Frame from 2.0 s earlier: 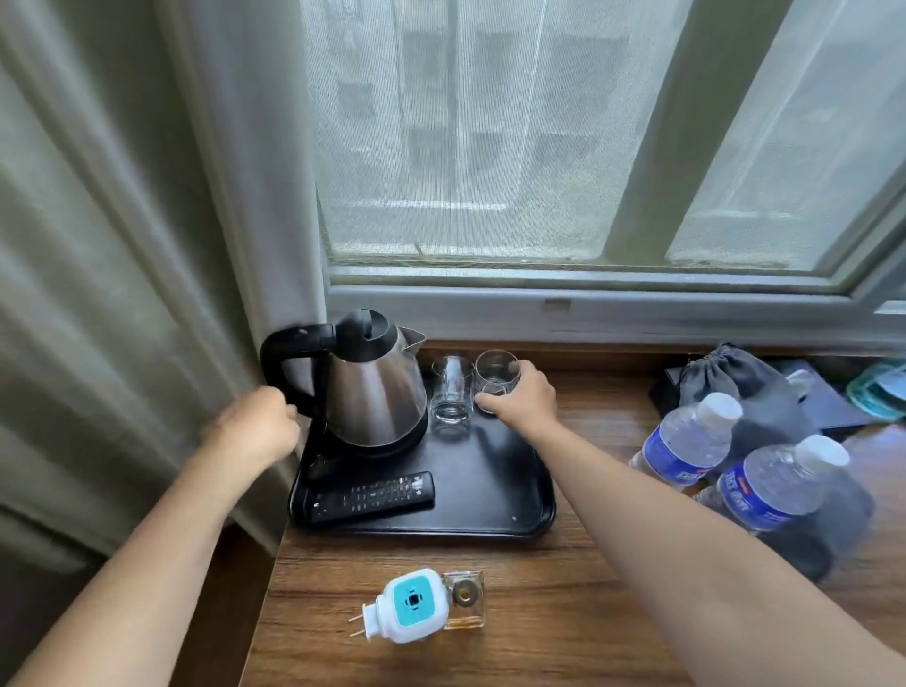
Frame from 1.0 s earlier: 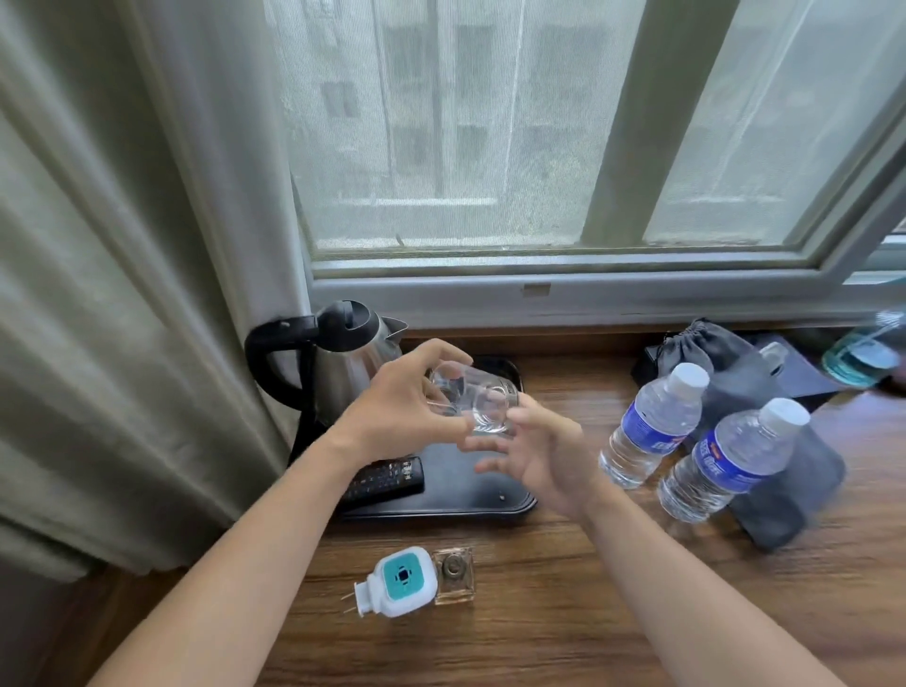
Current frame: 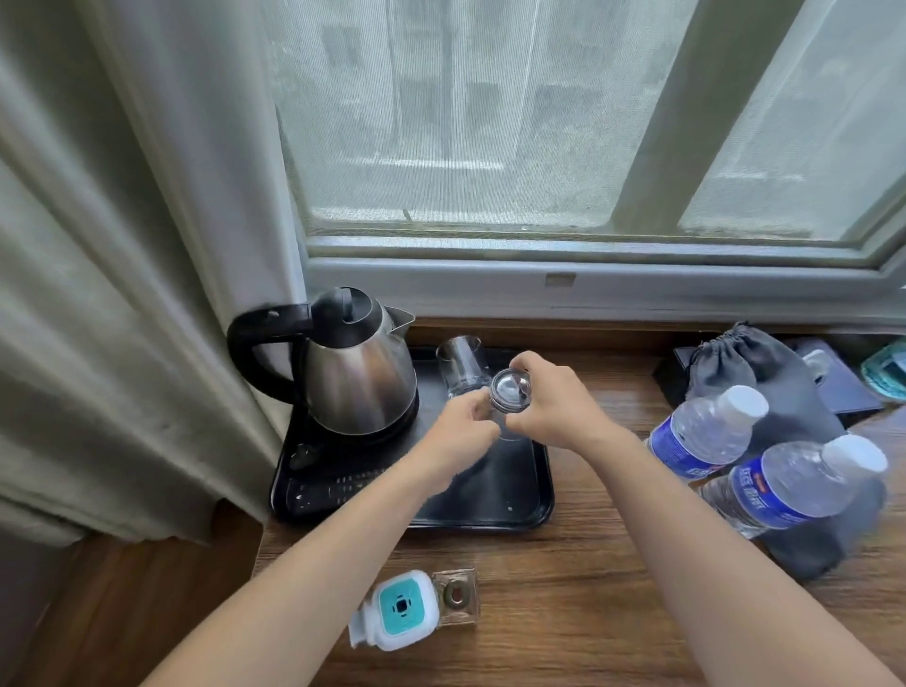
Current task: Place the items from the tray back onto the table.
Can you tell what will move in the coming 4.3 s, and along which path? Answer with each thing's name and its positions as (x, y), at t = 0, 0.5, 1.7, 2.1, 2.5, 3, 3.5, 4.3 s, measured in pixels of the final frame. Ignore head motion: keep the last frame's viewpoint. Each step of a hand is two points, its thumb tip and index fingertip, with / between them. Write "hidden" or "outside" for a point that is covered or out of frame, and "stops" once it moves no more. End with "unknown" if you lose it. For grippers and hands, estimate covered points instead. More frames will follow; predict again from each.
clear drinking glass: (510, 398) (498, 366) (502, 360) stops
clear drinking glass: (463, 368) hidden (477, 428) (465, 435) (479, 417) (454, 398) (452, 364) (444, 358)
left hand: (486, 441)/(520, 408) (472, 357)/(434, 343) (496, 454)/(463, 389) (456, 467)/(448, 385) (452, 453)/(448, 386) (464, 448)/(469, 406) (477, 407)/(429, 356) (496, 449)/(463, 419)
right hand: (510, 418)/(511, 373) (507, 377)/(504, 335) (458, 465)/(479, 413) (498, 435)/(470, 421) (483, 442)/(491, 379) (462, 408)/(445, 363) (451, 374)/(434, 326) (526, 457)/(528, 404)

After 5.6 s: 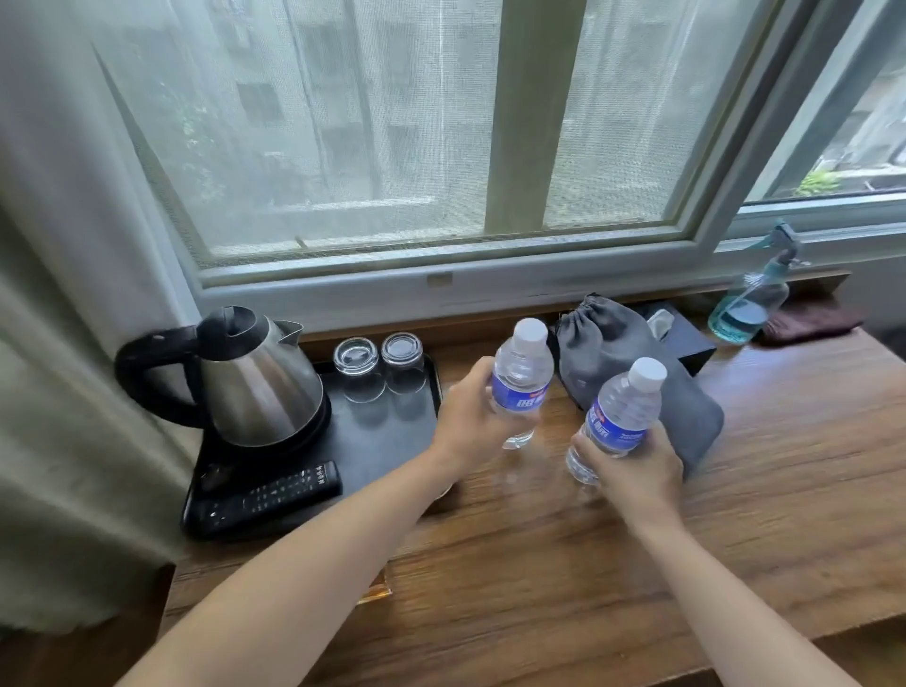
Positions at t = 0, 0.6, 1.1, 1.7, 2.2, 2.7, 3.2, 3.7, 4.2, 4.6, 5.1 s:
water bottle with blue label: (520, 385) (351, 377) (357, 365) stops
water bottle with blue label: (617, 421) (413, 358) stops
small square glass perfume bottle: (377, 588) (377, 588) (377, 588) (377, 588) (377, 588) (377, 588) (377, 553) (323, 481) stops
white and teal plug-in repellent: (304, 588) (304, 588) (304, 588) (304, 588) (304, 588) (304, 588) (304, 588) (304, 588) (304, 588) (310, 592) (245, 490)
black remote control: (269, 497) (269, 497) (269, 497) (269, 497) (274, 488) (278, 478) (279, 473) (281, 475) (272, 470) stops
left hand: (536, 418)/(517, 377) (384, 406)/(363, 367) (375, 399)/(347, 374) (377, 397)/(348, 380) (347, 427)/(332, 407) (266, 490)/(253, 466) (264, 491)/(248, 475) (264, 491)/(251, 470) (287, 657)/(264, 569) (331, 613)/(311, 552) (278, 496)/(238, 477)
right hand: (575, 440)/(614, 432) (398, 399)/(406, 357) (407, 392)/(410, 348) (402, 396)/(411, 374) (408, 399)/(429, 368) (402, 591)/(368, 533) (387, 579)/(375, 532) (324, 497)/(325, 456) (325, 496)/(322, 457) (325, 499)/(323, 456) (327, 498)/(323, 468)

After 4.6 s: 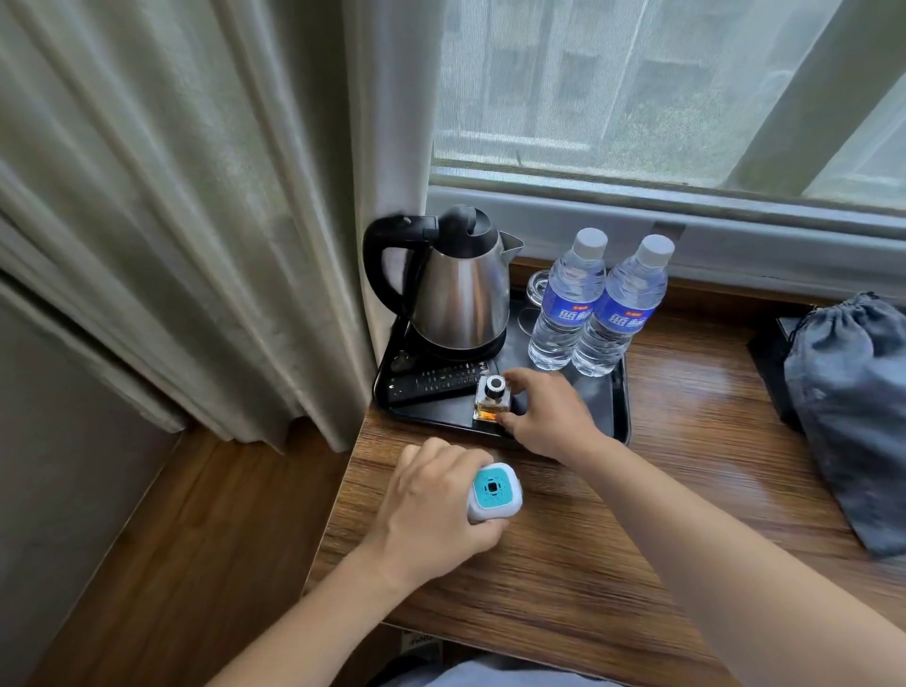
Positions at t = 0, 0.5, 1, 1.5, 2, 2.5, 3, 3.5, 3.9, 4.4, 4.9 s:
white and teal plug-in repellent: (491, 493) (444, 383) (454, 381) (462, 383) (458, 391) stops
gray drawstring hair dryer bag: (858, 411) (858, 411) (858, 411) (858, 411) (858, 411) (858, 411) (875, 421) (896, 407) (702, 383) (605, 424) (602, 438)
left hand: (512, 519)/(497, 459) (471, 399)/(438, 370) (485, 401)/(443, 367) (495, 404)/(453, 342) (638, 441)/(632, 382) (881, 384)/(787, 371) (894, 409)/(905, 415) outside (726, 382)/(703, 360) (632, 300)/(608, 327) (600, 350)/(628, 364)
right hand: (498, 416)/(501, 376) (500, 415)/(500, 387) (493, 416)/(498, 371) (515, 422)/(522, 386) (806, 447)/(829, 436) (835, 473)/outside (830, 484)/outside (904, 453)/outside (780, 407)/(745, 372) (661, 431)/(640, 378) (662, 416)/(637, 380)

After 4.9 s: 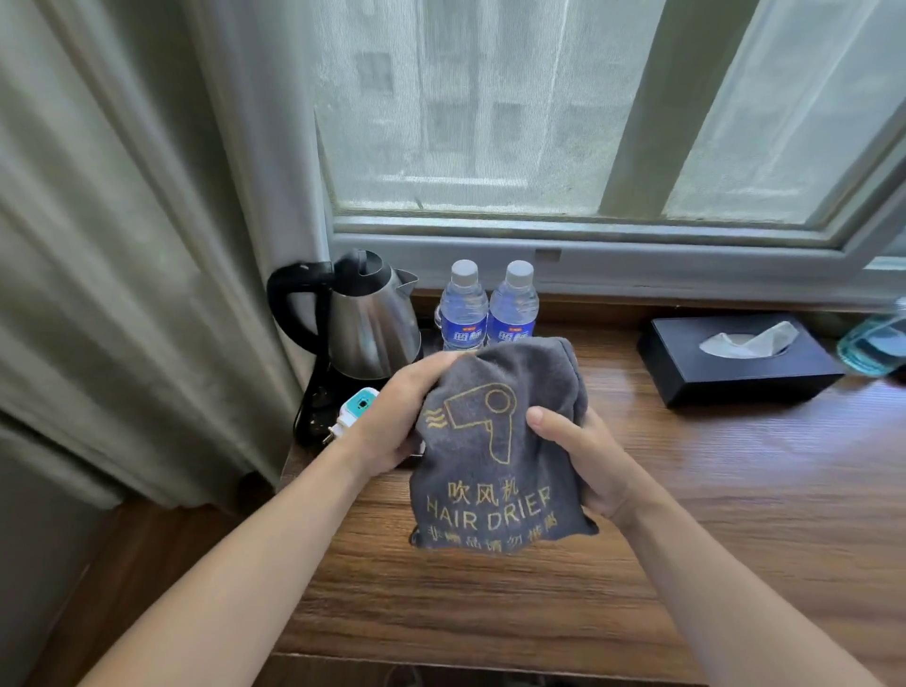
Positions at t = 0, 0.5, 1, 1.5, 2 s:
gray drawstring hair dryer bag: (498, 443) (489, 438) (489, 394) stops
left hand: (467, 362)/(493, 372) (475, 465)/(461, 390) (465, 371)/(468, 334) (461, 367)/(457, 344) (468, 371)/(457, 337)
right hand: (523, 413)/(511, 386) (507, 406)/(494, 385) (513, 382)/(513, 338) (510, 380)/(513, 341) (516, 383)/(519, 347)

